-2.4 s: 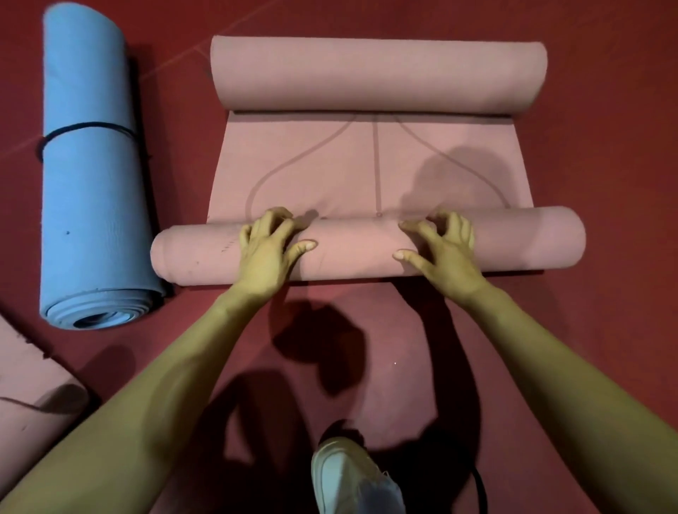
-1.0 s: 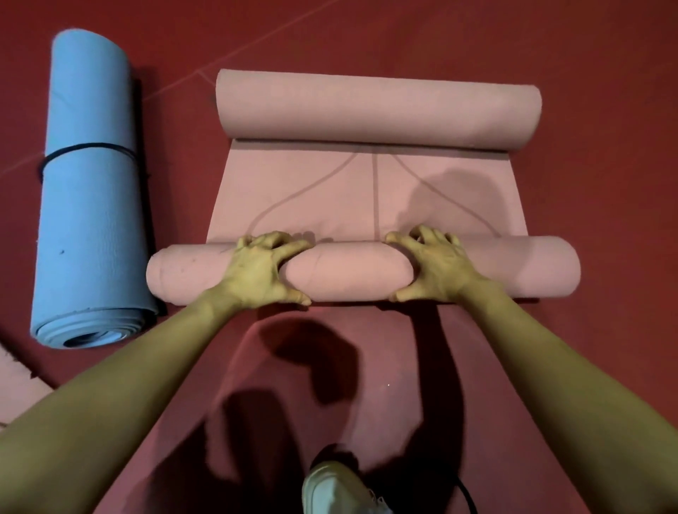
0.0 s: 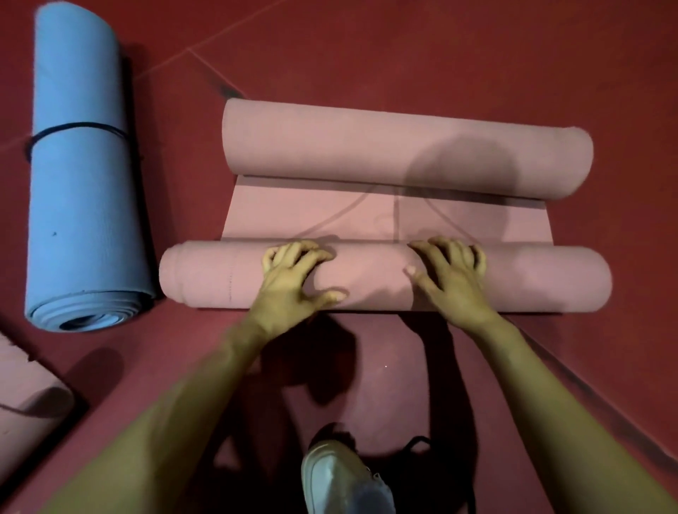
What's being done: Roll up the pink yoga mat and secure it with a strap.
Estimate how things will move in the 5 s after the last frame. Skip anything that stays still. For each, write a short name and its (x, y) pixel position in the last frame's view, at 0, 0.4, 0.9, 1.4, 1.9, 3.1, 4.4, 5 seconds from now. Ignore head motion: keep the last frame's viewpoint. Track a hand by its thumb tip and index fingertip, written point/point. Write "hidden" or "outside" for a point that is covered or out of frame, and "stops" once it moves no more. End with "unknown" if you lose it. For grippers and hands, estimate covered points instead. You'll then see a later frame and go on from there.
pink yoga mat: (392, 233) (391, 224) (388, 216) (389, 206) (387, 200) (395, 276) (395, 215) (390, 263)
left hand: (342, 291)/(329, 258) (339, 269)/(328, 232) (338, 250)/(323, 222) (330, 278)/(321, 210) (327, 257)/(325, 194) (322, 316)/(330, 264) (328, 268)/(328, 199) (328, 318)/(323, 250)
right hand: (408, 269)/(414, 242) (401, 261)/(411, 232) (393, 253)/(402, 214) (390, 271)/(398, 205) (394, 256)/(401, 190) (414, 270)/(426, 262) (410, 270)/(408, 197) (410, 316)/(406, 244)

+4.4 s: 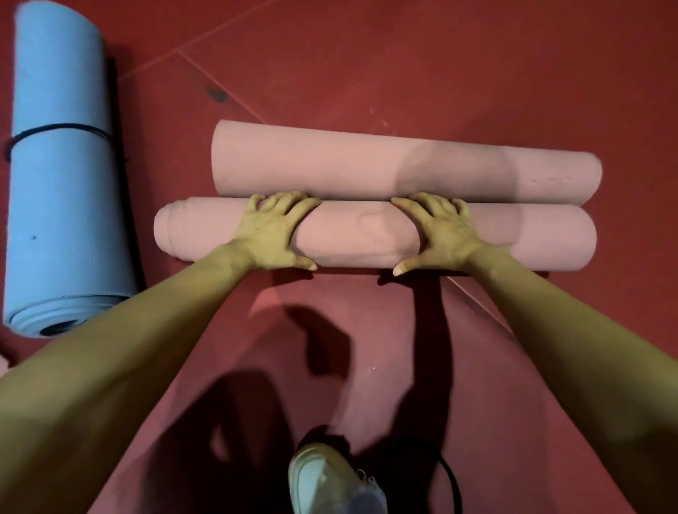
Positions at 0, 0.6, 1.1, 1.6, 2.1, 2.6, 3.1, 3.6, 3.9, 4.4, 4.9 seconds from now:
pink yoga mat: (381, 217) (376, 265) (379, 280) (371, 233) (371, 222) (371, 231) (374, 293) (372, 242) (372, 230) (371, 220) (377, 255)
left hand: (315, 270)/(315, 201) (314, 321)/(310, 252) (301, 335)/(313, 262) (303, 237)/(289, 223) (307, 269)/(296, 196) (305, 284)/(298, 216) (297, 351)/(296, 275) (303, 242)/(292, 227) (314, 276)/(301, 206) (301, 260)/(304, 187) (301, 300)/(303, 227)
right hand: (396, 272)/(395, 199) (396, 318)/(393, 246) (386, 253)/(396, 230) (382, 252)/(395, 207) (382, 266)/(385, 196) (390, 283)/(386, 210) (392, 312)/(403, 271) (391, 270)/(410, 214) (384, 265)/(389, 199) (395, 260)/(387, 182) (404, 297)/(394, 222)

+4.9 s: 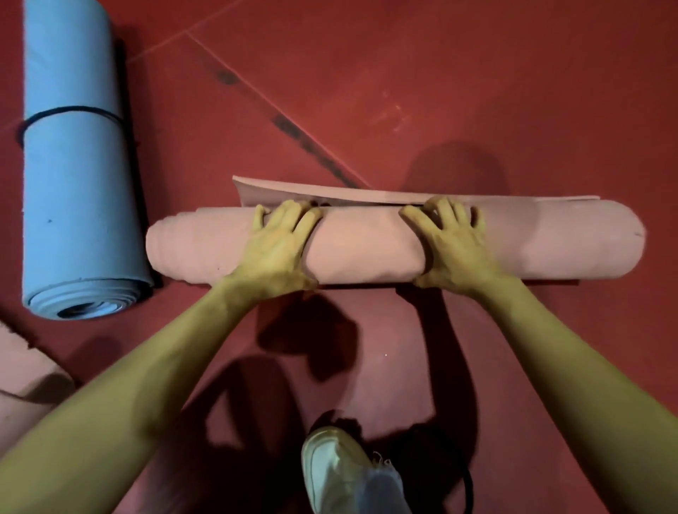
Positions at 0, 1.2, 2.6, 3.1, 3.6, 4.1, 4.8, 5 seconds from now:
pink yoga mat: (390, 242) (394, 229) (393, 236) (409, 249) (409, 84) hidden hidden hidden
left hand: (313, 287)/(315, 213) (327, 277)/(328, 191) (417, 253)/(408, 197) (421, 250)/(399, 207) (355, 170)/(295, 44) outside unknown
right hand: (417, 285)/(408, 208) (411, 272)/(409, 183) (453, 253)/(444, 260) (450, 251)/(441, 256) (407, 96)/(459, 108) unknown

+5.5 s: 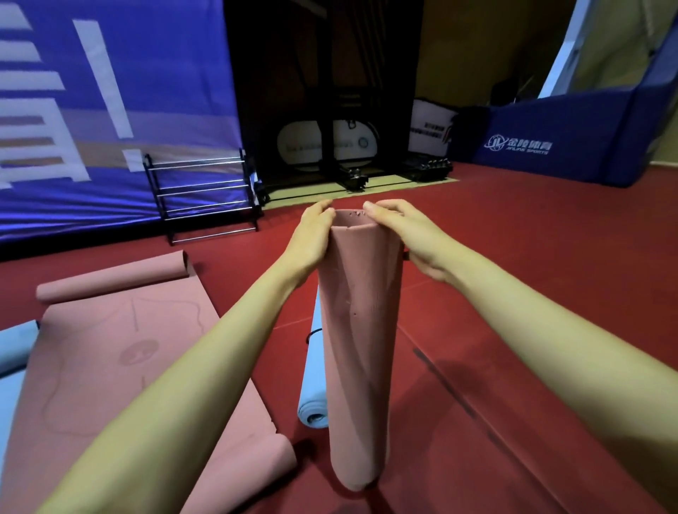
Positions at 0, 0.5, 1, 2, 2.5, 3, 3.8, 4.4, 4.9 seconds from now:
pink yoga mat: (360, 360) (363, 378) (364, 383) (342, 401) (335, 411) (330, 417) (359, 452) (366, 452) (358, 441)
black elastic loop strap: outside outside outside outside outside outside outside outside (475, 466)
left hand: (328, 210)/(330, 198) (341, 242)/(343, 232) (347, 260)/(350, 251) (397, 345)/(356, 249) unknown
right hand: (360, 208)/(366, 208) (377, 249)/(380, 234) (391, 264)/(390, 254) (404, 303)/(420, 260) unknown

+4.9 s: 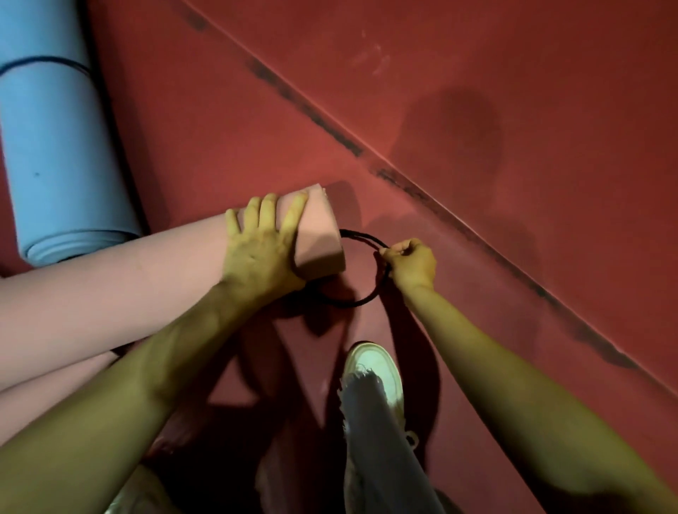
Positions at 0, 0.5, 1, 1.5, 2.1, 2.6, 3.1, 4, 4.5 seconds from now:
pink yoga mat: (138, 291) (131, 302) (135, 298) (130, 302) (126, 305) (223, 278) (217, 252) (273, 230) (338, 229)
black elastic loop strap: (350, 269) (339, 285) (348, 276) (343, 265) (326, 250) (335, 175) (315, 169) (338, 195) (377, 180)
left hand: (304, 284)/(292, 194) (314, 287)/(309, 206) (315, 288)/(315, 203) (324, 295)/(303, 223) (244, 343)/(220, 247) (328, 267)/(292, 196) (250, 290)/(236, 200) (289, 277)/(278, 191) (341, 247)/(326, 189)
right hand: (381, 251)/(393, 253) (358, 246)/(366, 247) (349, 234)/(350, 225) (354, 212)/(346, 218) (304, 204)/(299, 192) (335, 170)/(323, 164) (320, 176)/(316, 165) (333, 213)/(337, 193) (386, 198)/(385, 182)

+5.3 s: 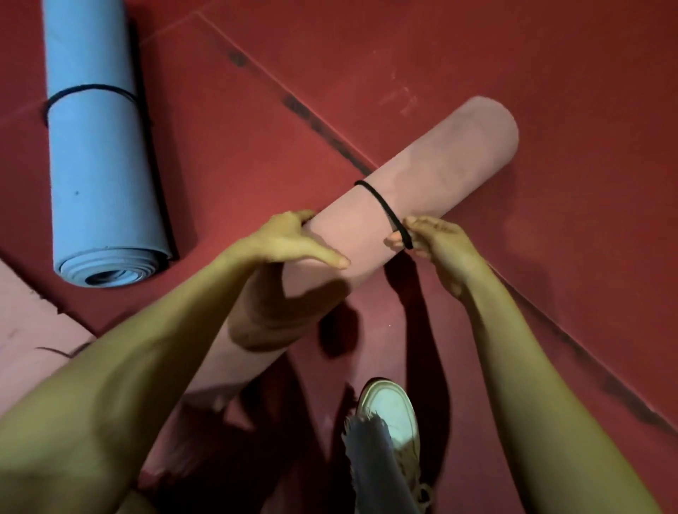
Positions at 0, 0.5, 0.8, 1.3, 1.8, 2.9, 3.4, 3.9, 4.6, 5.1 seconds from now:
pink yoga mat: (339, 242) (320, 215) (314, 212) (313, 206) (314, 211) (278, 189) (270, 208) (263, 203) (234, 137) (220, 145)
black elastic loop strap: (388, 210) (359, 177) (353, 171) (341, 168) (339, 155) (285, 165) (282, 180) (278, 181) (234, 97) (234, 97)
left hand: (347, 263)/(328, 225) (325, 227)/(294, 196) (328, 234)/(297, 195) (320, 242)/(299, 176) (320, 222)/(300, 181) (282, 245)/(263, 169) (242, 222)/(230, 198) (243, 230)/(226, 195) (225, 186)/(200, 174) (209, 269)/(187, 232)
right hand: (406, 223)/(397, 230) (357, 224)/(359, 217) (362, 207)/(368, 185) (351, 196)/(354, 193) (356, 183)/(362, 168) (303, 185)/(308, 186) (310, 209)/(312, 207) (296, 224)/(304, 212) (254, 195)/(265, 163) (226, 246)/(265, 209)

